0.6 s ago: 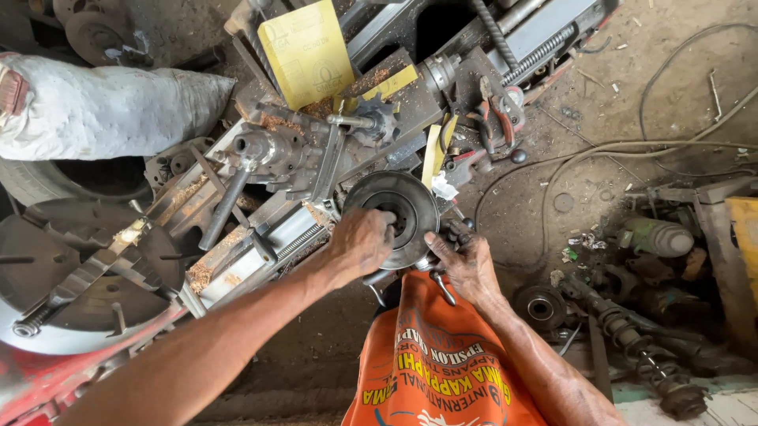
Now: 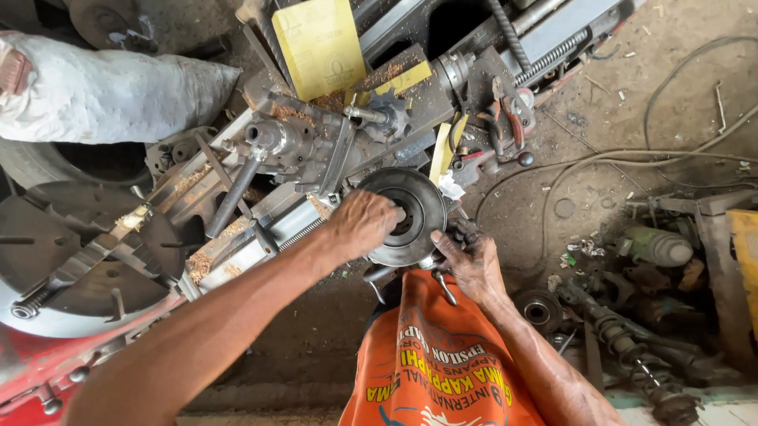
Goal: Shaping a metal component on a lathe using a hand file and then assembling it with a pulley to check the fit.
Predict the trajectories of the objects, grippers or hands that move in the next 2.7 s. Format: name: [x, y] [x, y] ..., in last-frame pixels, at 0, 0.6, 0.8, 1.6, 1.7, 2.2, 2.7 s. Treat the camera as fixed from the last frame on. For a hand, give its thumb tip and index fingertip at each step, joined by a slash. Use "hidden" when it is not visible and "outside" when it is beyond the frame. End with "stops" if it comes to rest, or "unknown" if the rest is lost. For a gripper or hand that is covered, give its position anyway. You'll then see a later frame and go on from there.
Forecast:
left hand: [383, 216]/[380, 224] [388, 224]/[384, 232] [386, 220]/[383, 226] [379, 224]/[376, 227] [378, 216]/[368, 223] [391, 230]/[390, 235] [406, 218]/[404, 229]

